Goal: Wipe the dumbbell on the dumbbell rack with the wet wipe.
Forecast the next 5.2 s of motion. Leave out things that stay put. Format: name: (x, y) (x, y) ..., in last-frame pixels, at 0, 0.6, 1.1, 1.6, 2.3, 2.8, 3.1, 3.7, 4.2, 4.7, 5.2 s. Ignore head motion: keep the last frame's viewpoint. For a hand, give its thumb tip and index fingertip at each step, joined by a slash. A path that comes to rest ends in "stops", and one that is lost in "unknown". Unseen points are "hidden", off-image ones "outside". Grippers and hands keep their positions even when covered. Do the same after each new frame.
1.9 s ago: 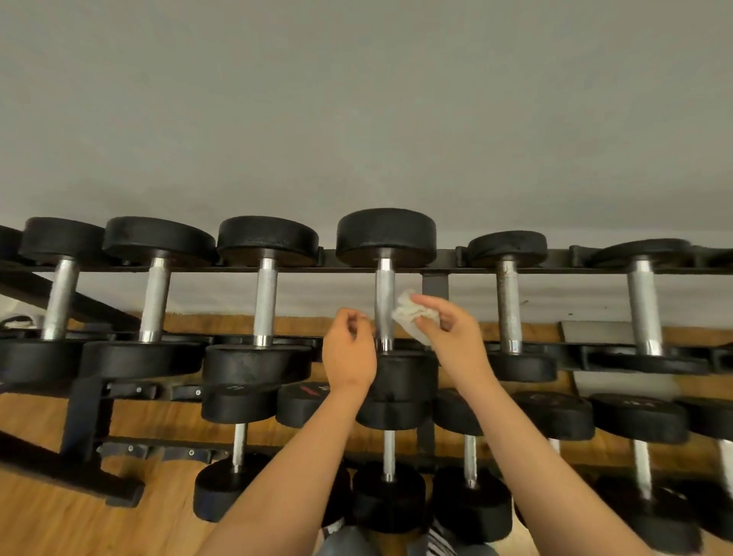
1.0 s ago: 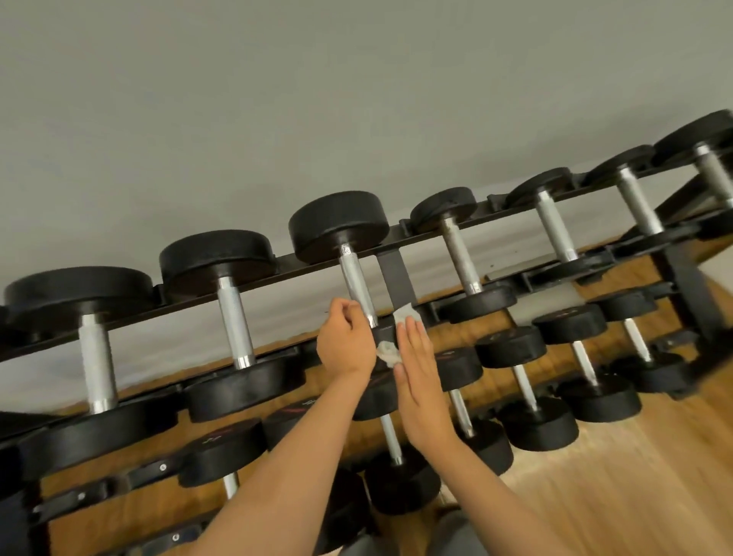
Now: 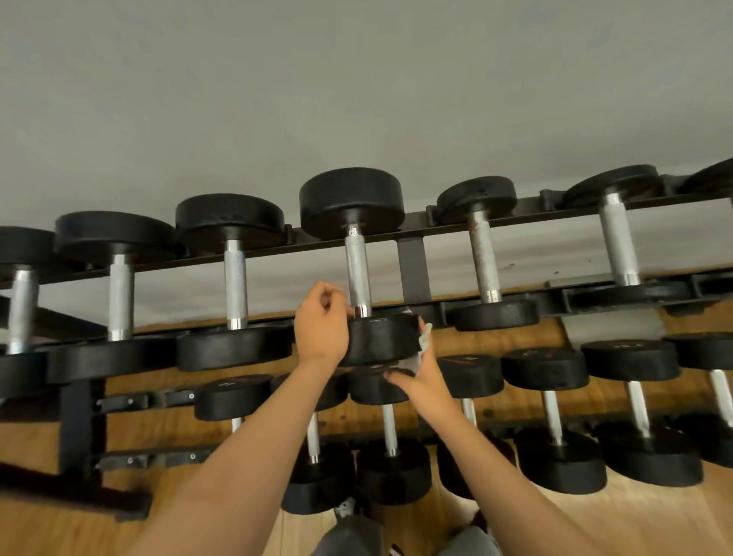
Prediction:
white wet wipe: (417, 346) (375, 333) (351, 331) (340, 323) (323, 344) (328, 353) (323, 333) (480, 298) (505, 301) (480, 309) (463, 316)
left hand: (336, 291)/(345, 297) (317, 299)/(334, 298) (354, 350)/(343, 300) (338, 322)/(321, 288) (307, 324)/(312, 310) (310, 336)/(319, 329) (333, 337)/(319, 304) (483, 305)/(467, 271) (513, 301)/(504, 279) (475, 304)/(452, 290) (452, 314)/(451, 302)
right hand: (381, 375)/(413, 318) (341, 374)/(366, 306) (380, 325)/(383, 278) (373, 298)/(378, 278) (379, 303)/(376, 283) (375, 303)/(371, 284) (374, 301)/(373, 281) (557, 302)/(547, 277) (520, 268)/(505, 258) (524, 266)/(512, 262) (526, 269)/(512, 263)

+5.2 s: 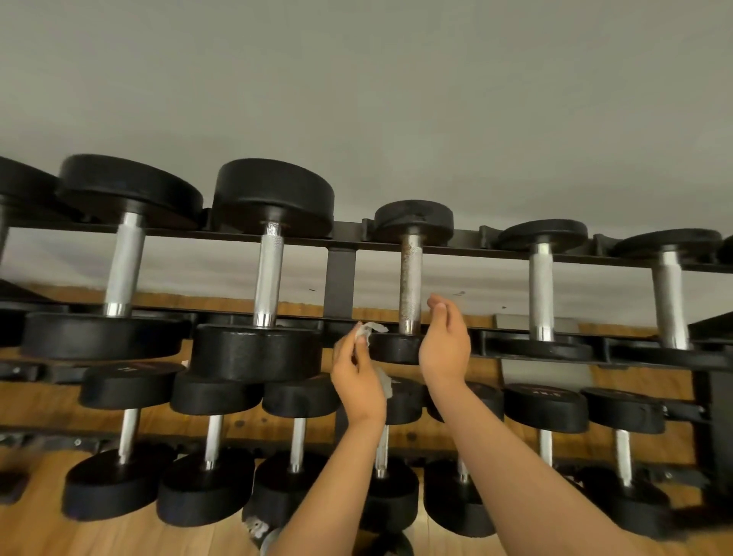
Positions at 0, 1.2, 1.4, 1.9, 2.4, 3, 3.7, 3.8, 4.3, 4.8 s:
white wet wipe: (371, 342) (397, 345) (408, 338) (442, 341) (439, 340) (444, 332) (436, 332) (435, 331) (443, 332) (420, 250)
left hand: (359, 339)/(363, 325) (425, 361)/(434, 317) (393, 352)/(381, 313) (437, 368)/(439, 330) (401, 301)/(388, 276) (385, 310)/(383, 282) (390, 307)/(393, 287) (392, 307)/(394, 287) (384, 304)/(387, 289) (373, 307)/(376, 297)
right hand: (443, 305)/(433, 295) (456, 330)/(446, 313) (414, 345)/(417, 317) (443, 358)/(440, 333) (426, 363)/(437, 325) (450, 340)/(438, 325) (446, 344)/(437, 328) (440, 345)/(441, 333) (417, 366)/(436, 341) (430, 246)/(411, 246)

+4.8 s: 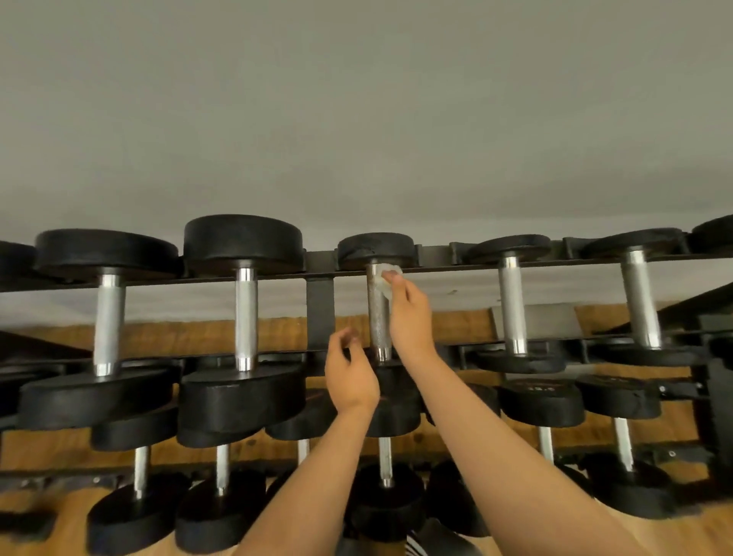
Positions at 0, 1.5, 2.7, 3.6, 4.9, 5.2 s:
white wet wipe: (388, 281) (383, 288) (388, 341) (388, 342) (389, 283) (382, 278)
left hand: (351, 338)/(354, 327) (356, 343)/(370, 344) stops
right hand: (397, 277)/(380, 277) (379, 282)/(378, 285) (382, 338)/(387, 352) (376, 341)/(380, 352) (389, 275)/(384, 273) (378, 266)/(378, 275)

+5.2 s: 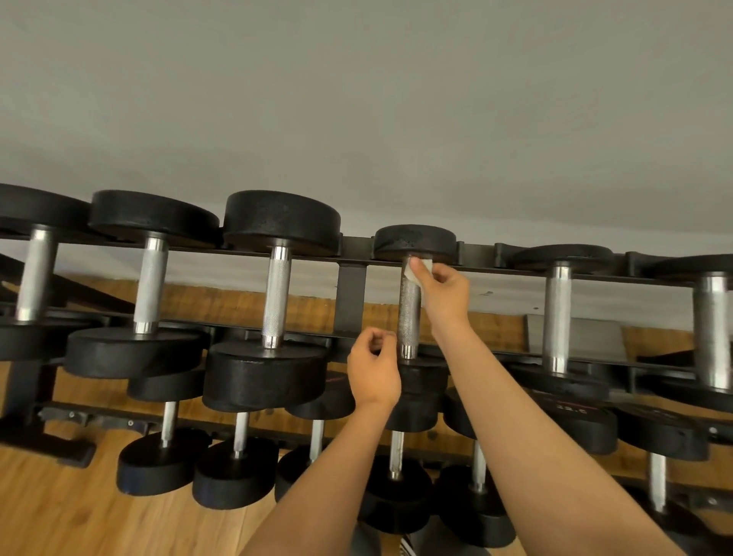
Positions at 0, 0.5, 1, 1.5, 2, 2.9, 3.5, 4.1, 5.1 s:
white wet wipe: (417, 273) (424, 344) (363, 329) (371, 325) (402, 342) (410, 341) (408, 341) (410, 328) (409, 323)
left hand: (389, 334)/(396, 341) (388, 333)/(395, 330) (345, 312)/(351, 315) (352, 309)/(354, 313) (404, 339)/(408, 342) (418, 344)/(405, 343) (417, 350)/(406, 342) (417, 332)/(408, 330) (417, 319)/(405, 319)
right hand: (414, 260)/(413, 269) (413, 340)/(413, 344) (436, 308)/(415, 315) (446, 308)/(429, 319) (446, 308)/(427, 319) (446, 309)/(427, 320) (445, 309)/(427, 319) (447, 310)/(428, 318) (421, 323)/(424, 318)

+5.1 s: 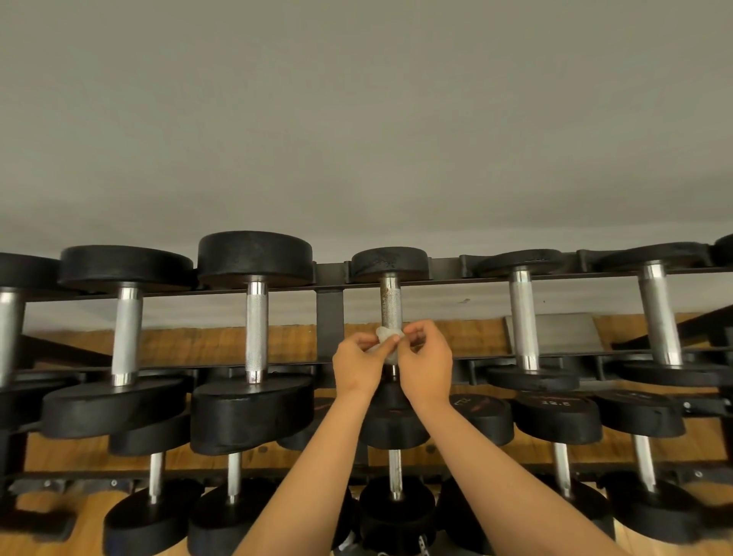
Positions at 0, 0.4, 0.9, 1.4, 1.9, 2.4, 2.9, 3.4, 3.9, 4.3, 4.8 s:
white wet wipe: (388, 340) (389, 341) (391, 341) (394, 309) (393, 296) (381, 292) (386, 293) (380, 288) (386, 298) (387, 357) (389, 361)
left hand: (396, 336)/(384, 337) (402, 338)/(395, 336) (386, 331)/(386, 334) (389, 300)/(387, 303) (393, 288)/(379, 289) (378, 285)/(370, 293) (397, 293)/(383, 285) (382, 282)/(395, 294) (394, 284)/(398, 292) (399, 360)/(387, 358) (397, 369)/(384, 368)
right hand: (400, 339)/(402, 334) (416, 333)/(408, 333) (415, 329)/(408, 331) (421, 329)/(411, 325) (420, 332)/(410, 326) (419, 330)/(409, 325) (418, 330)/(408, 328) (417, 329)/(407, 330) (414, 325)/(406, 332) stops

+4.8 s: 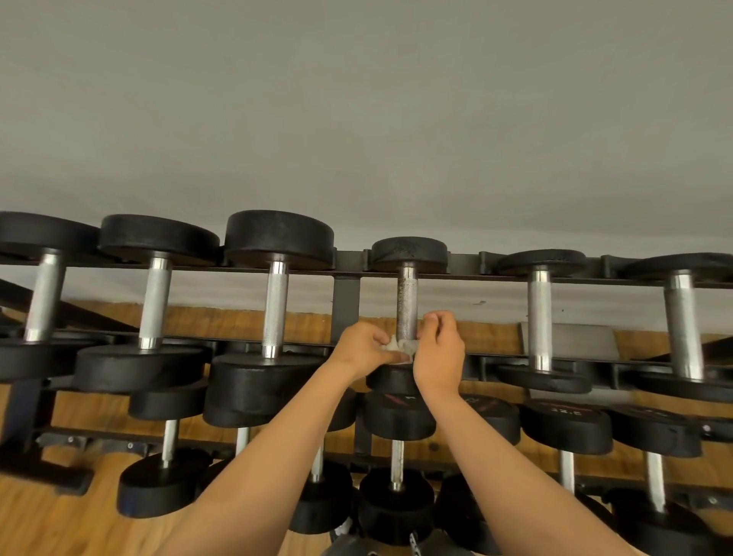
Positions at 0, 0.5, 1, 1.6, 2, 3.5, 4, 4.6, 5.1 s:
white wet wipe: (401, 349) (389, 341) (410, 229) (414, 242) (396, 249) (429, 252) (431, 252) (396, 253) (433, 253)
left hand: (408, 357)/(395, 356) (400, 345)/(392, 354) (411, 242)/(415, 214) (406, 271)/(409, 227) (390, 254)/(378, 223) (422, 252)/(430, 226) (405, 264)/(401, 223) (386, 314)/(363, 297) (387, 312)/(372, 298)
right hand: (433, 314)/(422, 320) (433, 315)/(421, 322) (432, 315)/(420, 324) (431, 317)/(418, 330) (431, 315)/(418, 330) (430, 317)/(419, 332) (432, 319)/(420, 329) (397, 262)/(401, 224) (425, 270)/(445, 242)

